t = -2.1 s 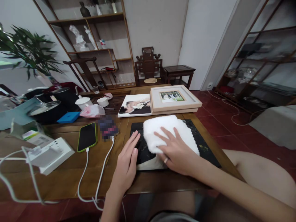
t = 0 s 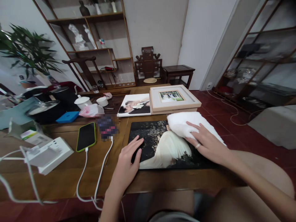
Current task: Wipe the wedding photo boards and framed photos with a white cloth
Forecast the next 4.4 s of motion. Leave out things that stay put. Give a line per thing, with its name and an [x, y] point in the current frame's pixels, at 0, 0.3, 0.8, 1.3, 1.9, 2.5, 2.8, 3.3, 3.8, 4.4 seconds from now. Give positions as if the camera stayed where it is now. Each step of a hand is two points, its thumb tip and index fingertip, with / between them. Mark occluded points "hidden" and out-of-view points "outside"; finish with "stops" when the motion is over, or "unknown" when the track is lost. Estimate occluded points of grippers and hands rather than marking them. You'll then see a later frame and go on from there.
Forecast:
white fluffy cloth: [193, 128] [203, 156] [191, 126] [195, 144] [183, 126] [186, 167] [175, 135] [177, 150] [166, 130] [176, 152]
right hand: [188, 140]/[188, 142] [199, 182]/[199, 187] [182, 137]/[180, 135] [187, 166]/[184, 168] [176, 140]/[174, 139] [174, 203]/[176, 198] [165, 152]/[163, 151] [163, 176]/[161, 173] [155, 144]/[152, 142] [167, 177]/[164, 176]

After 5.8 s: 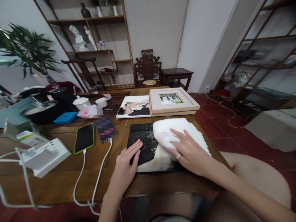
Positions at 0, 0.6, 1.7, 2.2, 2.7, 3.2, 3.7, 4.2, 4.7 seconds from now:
white fluffy cloth: [179, 136] [156, 127] [200, 150] [189, 128] [192, 162] [182, 127] [177, 152] [172, 129] [173, 161]
right hand: [169, 149]/[166, 150] [147, 140]/[145, 137] [196, 173]/[197, 177] [180, 141]/[178, 141] [190, 191]/[186, 192] [171, 140]/[169, 139] [167, 187]/[166, 184] [160, 141]/[157, 139] [162, 194]/[161, 188]

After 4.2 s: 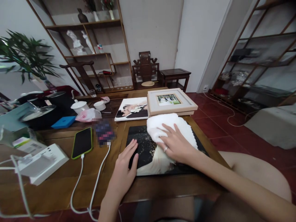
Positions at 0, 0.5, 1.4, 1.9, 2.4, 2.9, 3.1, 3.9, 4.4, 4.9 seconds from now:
white fluffy cloth: [170, 131] [171, 163] [170, 157] [193, 134] [157, 154] [186, 165] [197, 157] [148, 129] [186, 129] [192, 174]
left hand: [138, 155]/[139, 143] [137, 154]/[139, 144] [137, 154]/[139, 143] [137, 154]/[139, 143] [128, 155]/[132, 138] [135, 154]/[140, 144] [135, 154]/[141, 145] [140, 157]/[141, 146] stops
right hand: [159, 144]/[156, 142] [161, 199]/[160, 192] [159, 185]/[157, 184] [183, 146]/[182, 148] [147, 189]/[146, 183] [185, 198]/[186, 204] [190, 180]/[190, 187] [138, 141]/[136, 139] [179, 142]/[181, 146] [186, 204]/[187, 209]

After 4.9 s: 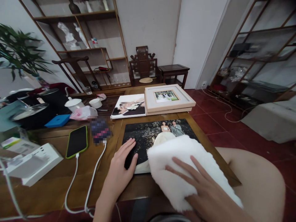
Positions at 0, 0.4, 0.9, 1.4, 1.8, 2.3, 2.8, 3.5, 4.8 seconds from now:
white fluffy cloth: [189, 171] [182, 125] [191, 141] [184, 147] [178, 122] [178, 166] [166, 128] [169, 160] [163, 129]
right hand: [183, 202]/[183, 206] [174, 139]/[175, 141] [183, 160]/[181, 162] [175, 169]/[175, 171] [168, 132]/[169, 134] [163, 197]/[164, 194] [154, 141]/[152, 138] [159, 193]/[158, 188] [152, 144]/[150, 142]

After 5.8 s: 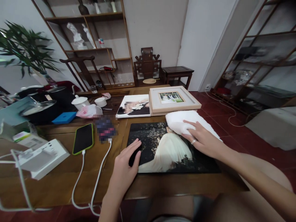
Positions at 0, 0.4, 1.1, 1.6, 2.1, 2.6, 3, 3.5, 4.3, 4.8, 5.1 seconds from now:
white fluffy cloth: [191, 125] [209, 172] [191, 125] [206, 176] [181, 127] [184, 174] [169, 130] [171, 145] [161, 128] [175, 166] [185, 150]
right hand: [184, 136]/[185, 141] [204, 202]/[208, 210] [182, 137]/[182, 138] [202, 208]/[210, 217] [169, 138]/[168, 138] [172, 205]/[176, 208] [158, 144]/[155, 141] [158, 163]/[156, 162] [148, 140]/[146, 137] [157, 196]/[159, 192] [173, 170]/[171, 170]

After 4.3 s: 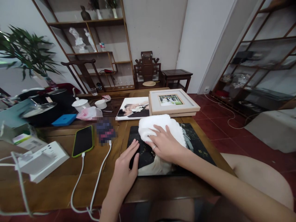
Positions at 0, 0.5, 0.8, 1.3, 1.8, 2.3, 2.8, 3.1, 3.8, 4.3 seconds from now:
white fluffy cloth: [161, 131] [175, 168] [184, 152] [156, 140] [167, 174] [170, 138] [152, 127] [179, 128] [201, 174] [187, 126]
left hand: [139, 154]/[141, 144] [139, 154]/[142, 146] [139, 154]/[142, 145] [127, 155]/[129, 137] [133, 153]/[136, 139] [140, 157]/[146, 148] [140, 156]/[146, 147] [140, 155]/[145, 147] [144, 157]/[143, 144] [143, 156]/[144, 147]
right hand: [148, 143]/[146, 139] [156, 199]/[159, 195] [173, 172]/[171, 173] [140, 160]/[139, 155] [158, 219]/[160, 209] [160, 152]/[158, 153] [141, 137]/[141, 136] [171, 136]/[170, 138] [199, 203]/[200, 207] [182, 136]/[183, 140]

